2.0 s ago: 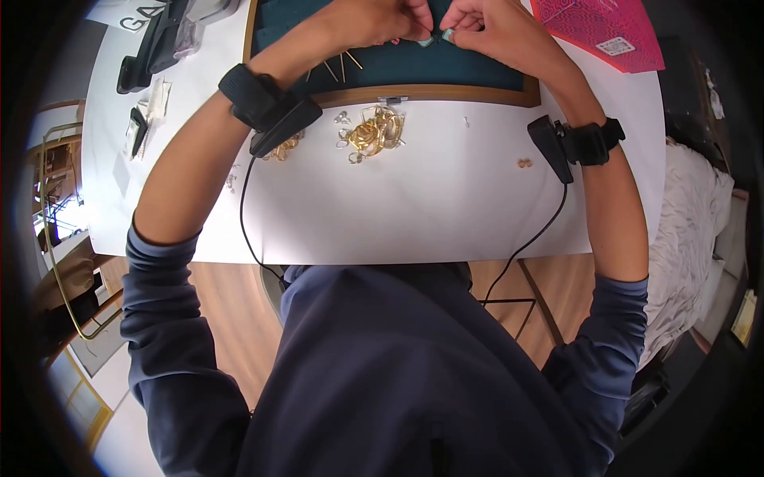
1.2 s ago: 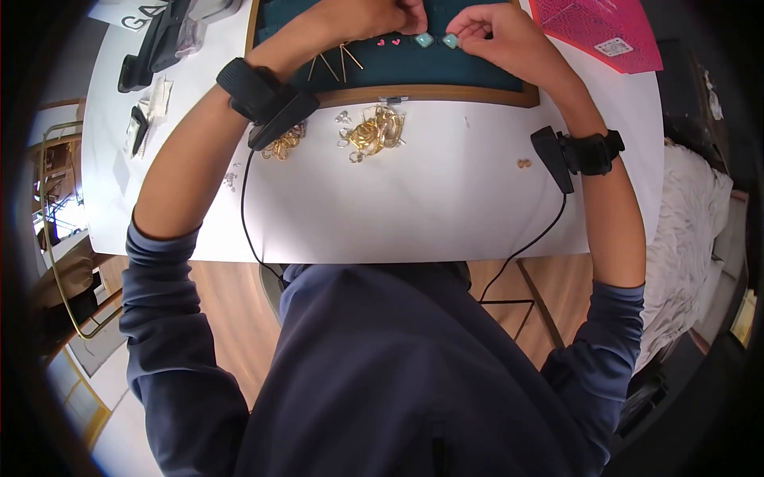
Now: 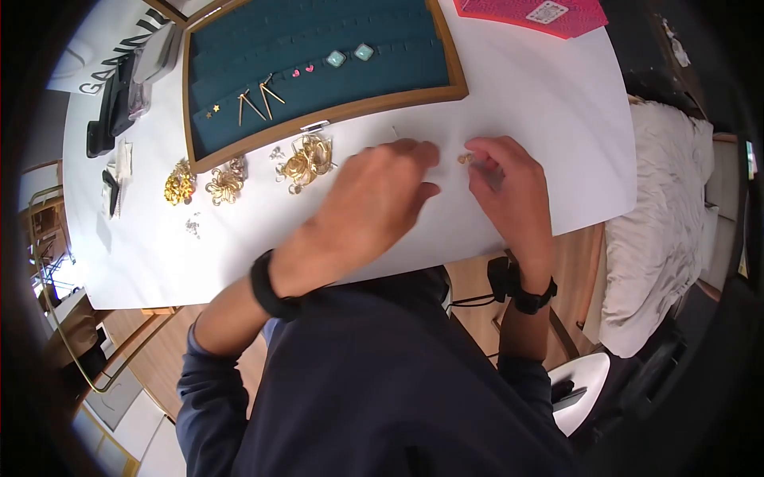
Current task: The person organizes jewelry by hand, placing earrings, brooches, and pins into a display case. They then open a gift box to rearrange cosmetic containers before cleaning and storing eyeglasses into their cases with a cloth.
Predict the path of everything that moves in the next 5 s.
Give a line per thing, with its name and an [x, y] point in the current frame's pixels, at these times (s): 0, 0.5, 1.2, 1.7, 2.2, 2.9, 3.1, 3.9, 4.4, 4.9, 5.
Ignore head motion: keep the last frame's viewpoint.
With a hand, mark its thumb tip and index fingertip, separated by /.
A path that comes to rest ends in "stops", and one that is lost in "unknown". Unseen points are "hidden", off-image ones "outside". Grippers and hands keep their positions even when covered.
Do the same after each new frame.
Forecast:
small round stud earring: [462, 159] hidden hidden hidden hidden hidden hidden hidden hidden [394, 45] [395, 46]
left hand: [427, 189]/[429, 165] [427, 111]/[435, 108] [385, 29]/[385, 29] [386, 37]/[385, 39] [384, 36]/[386, 38] [382, 39]/[388, 45] [378, 35]/[386, 41] [398, 45]/[387, 44] [387, 40]/[388, 43] [379, 38]/[393, 44] [379, 34]/[393, 40]
right hand: [484, 171]/[478, 148] [509, 154]/[511, 147] [508, 162]/[513, 159] [510, 164]/[514, 160] [518, 159]/[518, 156] [518, 160]/[517, 157] [519, 159]/[517, 156] [519, 159]/[517, 157] [520, 159]/[518, 156] [461, 51]/[453, 41] [446, 38]/[435, 33]

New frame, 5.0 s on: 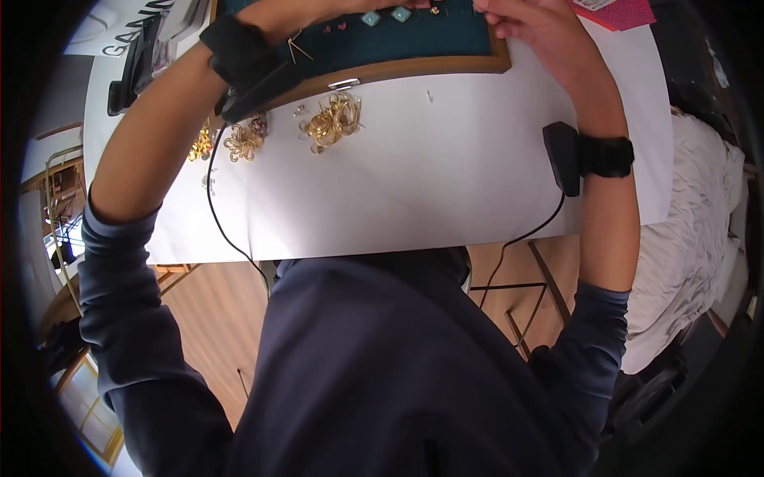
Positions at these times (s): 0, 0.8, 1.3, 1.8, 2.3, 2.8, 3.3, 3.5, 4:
small round stud earring: hidden hidden outside outside [463, 1] [453, 5] [443, 10] stops
left hand: outside/[432, 4] [438, 2]/[433, 7] [415, 2]/[431, 2] [427, 6]/[432, 6] [418, 4]/[429, 11] [423, 7]/[427, 9] stops
right hand: [490, 6]/outside outside outside outside [456, 12]/[462, 12] [451, 8]/[454, 6] [454, 10]/[448, 2] [462, 12]/outside [454, 11]/[452, 6]

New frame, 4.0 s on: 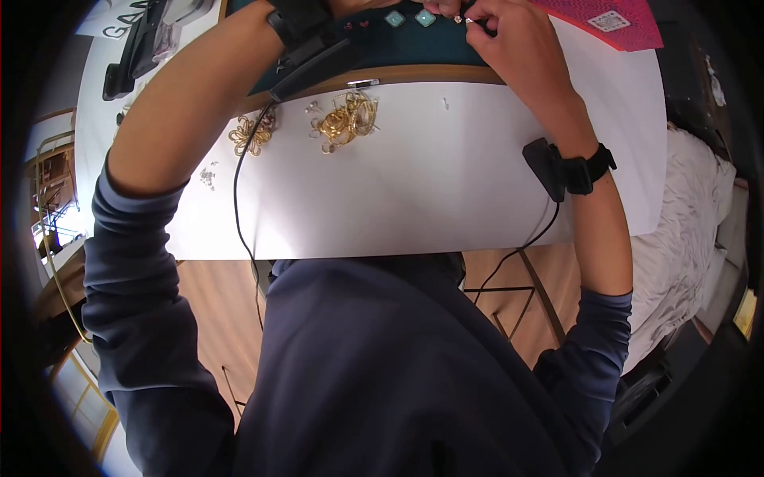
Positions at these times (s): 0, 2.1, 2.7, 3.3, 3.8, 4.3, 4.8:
left hand: [449, 12]/[458, 12] outside [535, 16]/[531, 21] [500, 10]/[499, 11] [499, 21]/[494, 20] [508, 21]/[505, 25] [503, 29]/[494, 28]
right hand: [480, 25]/[479, 20] [514, 87]/[509, 86] [541, 23]/[545, 19] [557, 40]/[554, 30] [550, 45]/[549, 35] [560, 56]/[554, 41] [562, 60]/[555, 47]

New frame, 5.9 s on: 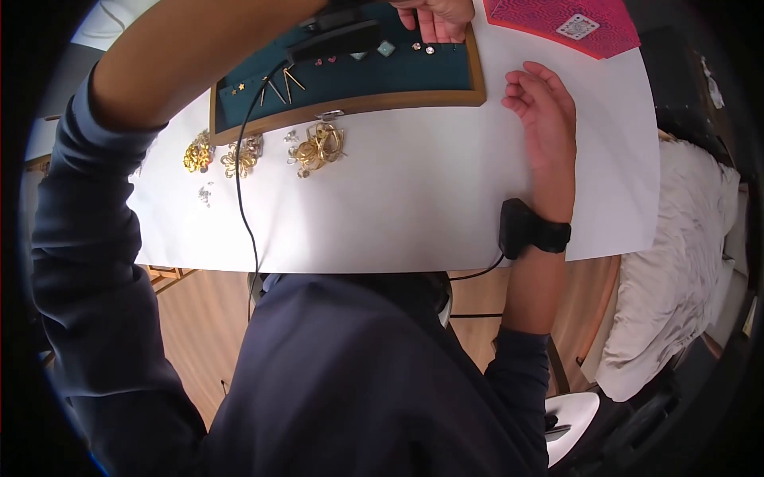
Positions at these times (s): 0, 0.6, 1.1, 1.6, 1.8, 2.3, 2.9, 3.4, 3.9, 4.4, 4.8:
large thin gold hoop earring: hidden hidden hidden hidden hidden hidden hidden hidden [325, 143] [330, 146] [347, 152]
chunky gold hoop earring: hidden hidden hidden hidden hidden hidden hidden hidden hidden [299, 153] [284, 178]
left hand: [459, 39]/[452, 49] [469, 38]/[458, 48] [476, 37]/[459, 46] unknown

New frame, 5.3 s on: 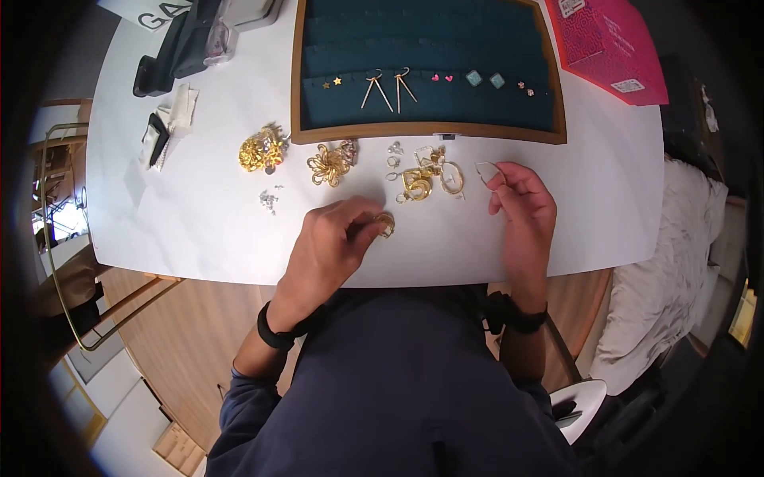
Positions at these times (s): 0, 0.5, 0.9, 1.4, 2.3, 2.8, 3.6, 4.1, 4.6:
large thin gold hoop earring: [491, 174] [503, 185] stops
large thin gold hoop earring: [452, 179] [437, 185] [418, 193] [402, 121] [378, 29] [522, 175] hidden hidden hidden
chunky gold hoop earring: [384, 224] [383, 224] [382, 225] [380, 225] [380, 225] [380, 225] [384, 230] [343, 211] [296, 203]
chunky gold hoop earring: [419, 187] [419, 187] [419, 187] [419, 187] [419, 187] [419, 187] [419, 187] [419, 187] [448, 200]
left hand: [381, 227]/[377, 216] [451, 199]/[458, 189] [413, 221]/[413, 209] [325, 98]/[323, 82] [282, 59]/[290, 50] [285, 185]/[295, 169] [381, 244]/[383, 215] [341, 213]/[347, 197] [285, 200]/[292, 184]
right hand: [501, 187]/[498, 167] [513, 195]/[513, 181] [499, 206]/[499, 181] [348, 71]/[346, 73] [384, 18]/[378, 14] [532, 181]/[525, 166] [485, 191]/[479, 178] [441, 200]/[431, 185] [454, 194]/[454, 192]

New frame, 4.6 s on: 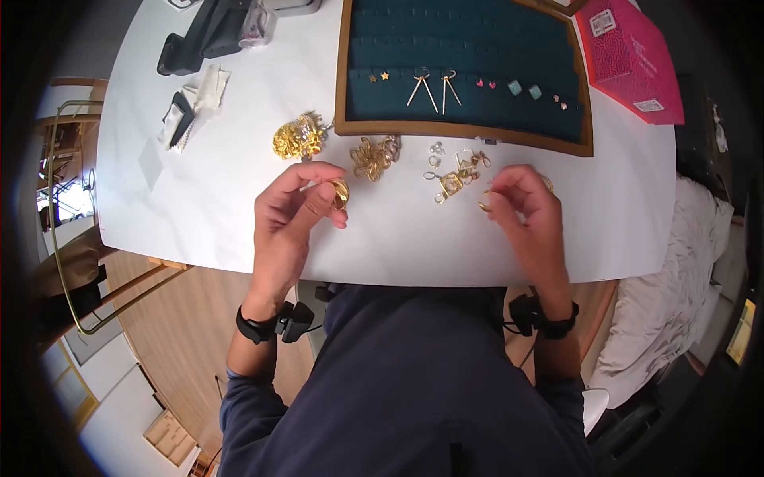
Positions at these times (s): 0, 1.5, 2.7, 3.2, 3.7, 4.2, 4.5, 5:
chunky gold hoop earring: [339, 193] hidden hidden hidden [378, 10] [402, 26] [398, 28] [393, 31]
chunky gold hoop earring: [487, 202] [381, 35] [373, 30] [381, 38] [381, 38] [382, 38] [385, 38] [370, 29]
left hand: [331, 188]/[338, 173] [337, 15]/[344, 19] [354, 36]/[357, 32] [336, 10]/[348, 8] [367, 3]/outside [367, 42]/[387, 26] [379, 47]/[389, 27] [369, 39]/[372, 25]
right hand: [495, 196]/[495, 194] [391, 21]/[385, 22] [374, 26]/[372, 22] [395, 23]/[389, 20] outside [419, 20]/[413, 15] [399, 28]/[392, 10] [401, 28]/[407, 22]

